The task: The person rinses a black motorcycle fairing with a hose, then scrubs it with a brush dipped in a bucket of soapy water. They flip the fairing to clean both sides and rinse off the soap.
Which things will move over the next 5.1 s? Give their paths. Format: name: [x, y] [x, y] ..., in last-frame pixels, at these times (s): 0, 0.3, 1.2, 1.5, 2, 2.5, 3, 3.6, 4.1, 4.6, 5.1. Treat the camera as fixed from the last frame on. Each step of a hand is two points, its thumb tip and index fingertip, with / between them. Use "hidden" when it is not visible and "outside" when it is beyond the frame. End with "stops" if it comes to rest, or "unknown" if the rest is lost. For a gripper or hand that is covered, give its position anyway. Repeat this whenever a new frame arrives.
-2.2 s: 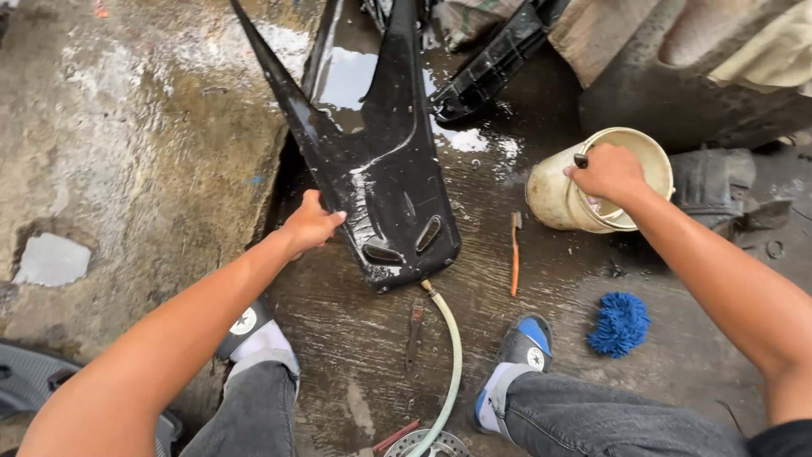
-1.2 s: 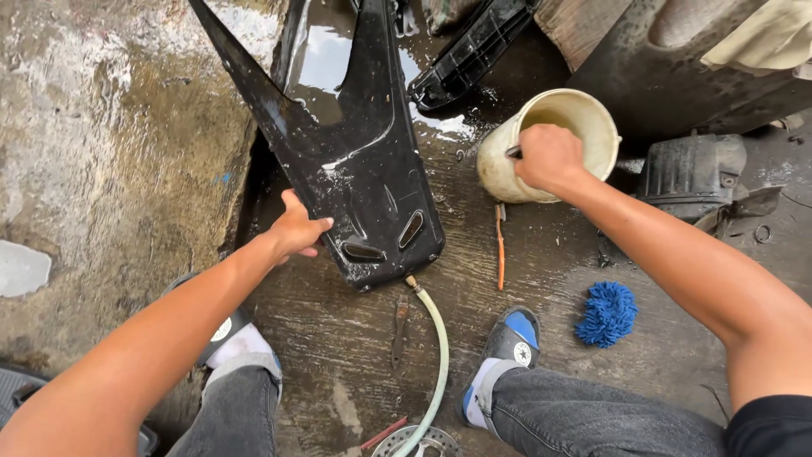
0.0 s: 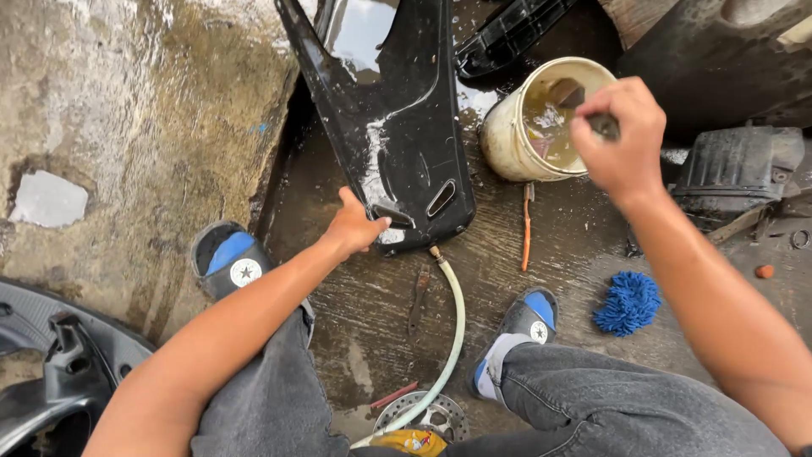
black motorcycle fairing: [397, 114] [406, 112] [402, 113] [403, 113] [401, 112] [401, 111] [403, 112] [410, 110] stops
black-handled paintbrush: [590, 113] [486, 221] [473, 225] [478, 222] [474, 222] [483, 192] [482, 207] [454, 221] [470, 192] [465, 197] [476, 231]
left hand: [383, 218]/[355, 200] [384, 211]/[363, 207] [383, 212]/[374, 218] [387, 215]/[381, 220] [384, 216]/[375, 224] [385, 215]/[376, 225] [386, 215]/[377, 226] [392, 213]/[386, 222] [396, 211]/[389, 220] [398, 208]/[391, 216] [393, 212]/[383, 217]
right hand: [577, 123]/[578, 118] [482, 228]/[484, 225] [466, 229]/[471, 230] [476, 228]/[477, 230] [471, 230]/[475, 228] [486, 203]/[485, 199] [479, 217]/[485, 214] [455, 230]/[457, 226] [472, 199]/[475, 195] [464, 206]/[467, 201] [473, 243]/[474, 230]

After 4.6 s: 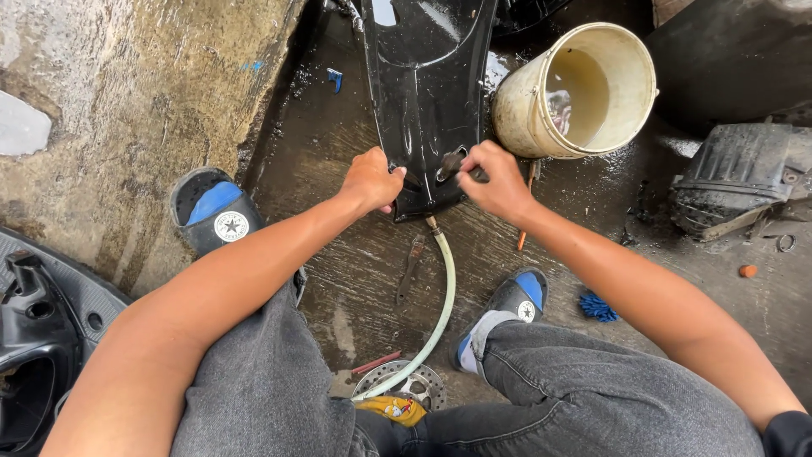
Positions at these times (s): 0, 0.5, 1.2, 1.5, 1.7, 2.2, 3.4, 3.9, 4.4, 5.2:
black-handled paintbrush: [466, 168] [473, 204] [498, 173] [489, 155] [474, 156] [459, 137] [445, 135] [442, 153] [440, 172] [440, 177]
left hand: [395, 172]/[387, 180] [390, 176]/[378, 181] [396, 163]/[386, 156] [404, 156]/[388, 128] [398, 149]/[384, 118] [383, 163]/[368, 125] stops
right hand: [463, 177]/[468, 172] [469, 216]/[471, 203] [494, 186]/[497, 172] [488, 165]/[484, 148] [478, 167]/[471, 155] [459, 155]/[457, 139] [451, 152]/[445, 141] [450, 168]/[443, 161] [449, 189]/[443, 180] [449, 191]/[445, 184]

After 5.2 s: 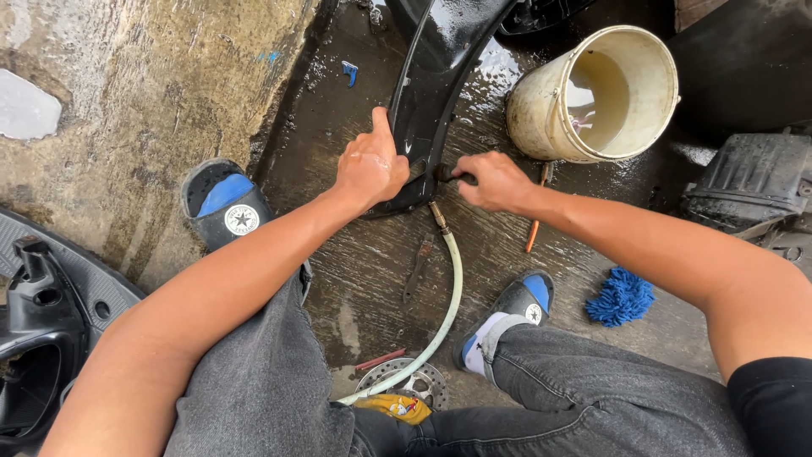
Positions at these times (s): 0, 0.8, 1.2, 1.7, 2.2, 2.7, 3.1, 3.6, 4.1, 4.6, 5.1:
black motorcycle fairing: [438, 58] [437, 56] [438, 58] [435, 57] [437, 55] [435, 56] [435, 55] [439, 54] [417, 56] [420, 60] [424, 61]
black-handled paintbrush: [455, 175] [443, 200] [436, 197] [447, 189] [443, 204] [456, 150] [430, 179] [434, 168] [425, 156] [435, 137] [440, 123]
left hand: [395, 160]/[382, 120] [396, 159]/[383, 119] [393, 157]/[382, 121] [392, 160]/[381, 125] [391, 159]/[382, 123] [391, 161]/[382, 126] [392, 158]/[382, 120] [389, 156]/[382, 116] [357, 160]/[350, 119] [360, 164]/[352, 123] [358, 164]/[351, 126]
right hand: [464, 189]/[460, 182] [452, 208]/[447, 203] [445, 204]/[438, 202] [456, 199]/[452, 190] [451, 215]/[445, 212] [462, 166]/[456, 157] [432, 190]/[422, 182] [443, 182]/[432, 169] [436, 173]/[427, 161] [439, 147]/[429, 138] [447, 141]/[436, 128]

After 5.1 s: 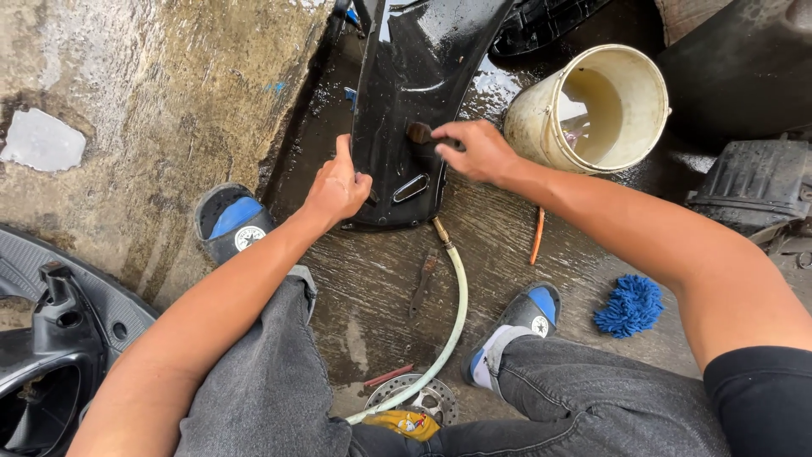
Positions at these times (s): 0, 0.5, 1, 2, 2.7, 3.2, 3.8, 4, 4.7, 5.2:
black-handled paintbrush: [435, 137] [441, 157] [445, 127] [432, 144] [421, 134] [416, 117] [396, 171] [400, 151] [408, 202] [417, 200]
right hand: [442, 154]/[432, 142] [449, 169]/[442, 164] [448, 141]/[444, 137] [434, 156]/[431, 147] [427, 150]/[422, 140] [422, 133]/[416, 121] [405, 185]/[398, 176] [408, 167]/[400, 154] [418, 215]/[412, 207] [425, 218]/[420, 207]

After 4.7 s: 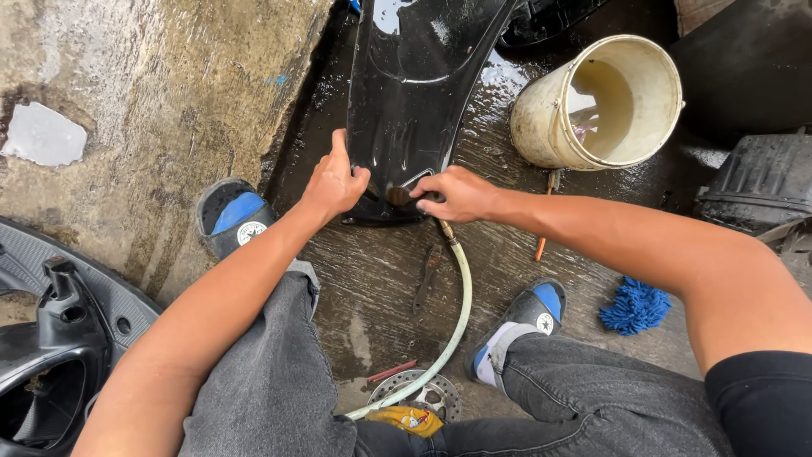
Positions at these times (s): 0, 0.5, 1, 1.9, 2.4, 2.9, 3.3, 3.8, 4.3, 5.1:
black motorcycle fairing: [417, 74] [420, 75] [422, 72] [418, 73] [418, 72] [418, 72] [424, 75] [418, 75] [407, 68] [421, 18]
black-handled paintbrush: [415, 196] [424, 193] [393, 205] [392, 159] [388, 179] [410, 208] [399, 213] [406, 222] [433, 210] [634, 128]
left hand: [356, 170]/[351, 139] [363, 171]/[355, 145] [358, 149]/[359, 138] [353, 149]/[355, 137] [350, 148]/[353, 136] [353, 150]/[355, 137] [362, 149]/[363, 134] [358, 151]/[360, 142] [363, 185]/[355, 138] [397, 141]/[373, 98]
right hand: [425, 209]/[419, 201] [433, 212]/[427, 201] [411, 214]/[404, 211] [401, 169]/[393, 159] [403, 194]/[388, 183] [421, 216]/[415, 212] [409, 222]/[403, 220] [416, 231]/[416, 225] [442, 220]/[437, 215] [653, 131]/[626, 114]

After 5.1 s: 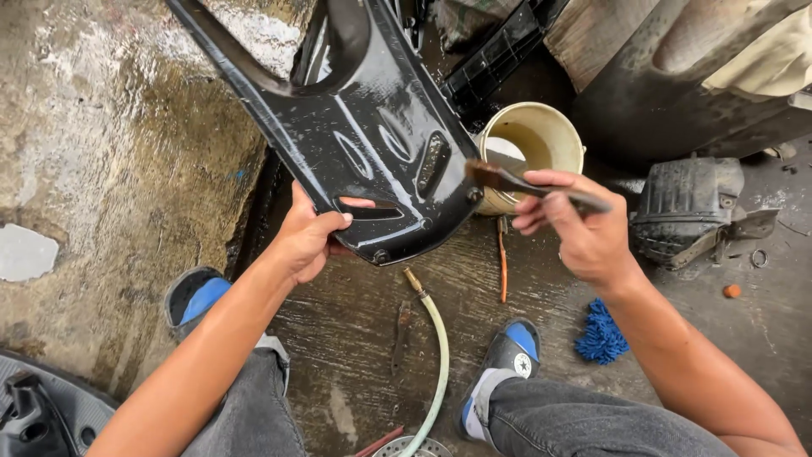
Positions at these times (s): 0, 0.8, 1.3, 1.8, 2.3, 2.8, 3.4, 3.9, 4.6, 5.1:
black motorcycle fairing: [353, 117] [327, 110] [331, 112] [323, 108] [325, 105] [333, 111] [335, 111] [338, 113] [354, 116] [367, 144]
black-handled paintbrush: [533, 188] [485, 190] [481, 227] [496, 214] [426, 264] [416, 270] [430, 270] [446, 265] [390, 230] [396, 241]
left hand: [346, 217]/[321, 183] [343, 209]/[315, 176] [342, 207]/[315, 170] [343, 202]/[313, 172] [349, 198]/[319, 170] [351, 206]/[324, 173] [348, 205]/[323, 167] [349, 208]/[324, 175] [337, 199]/[327, 178] [334, 205]/[338, 191]
right hand: [545, 190]/[525, 177] [486, 195]/[476, 188] [482, 231]/[474, 226] [494, 216]/[490, 209] [427, 268]/[418, 261] [418, 280]/[412, 277] [434, 279]/[425, 275] [452, 269]/[443, 270] [395, 233]/[382, 229] [403, 244]/[392, 238]

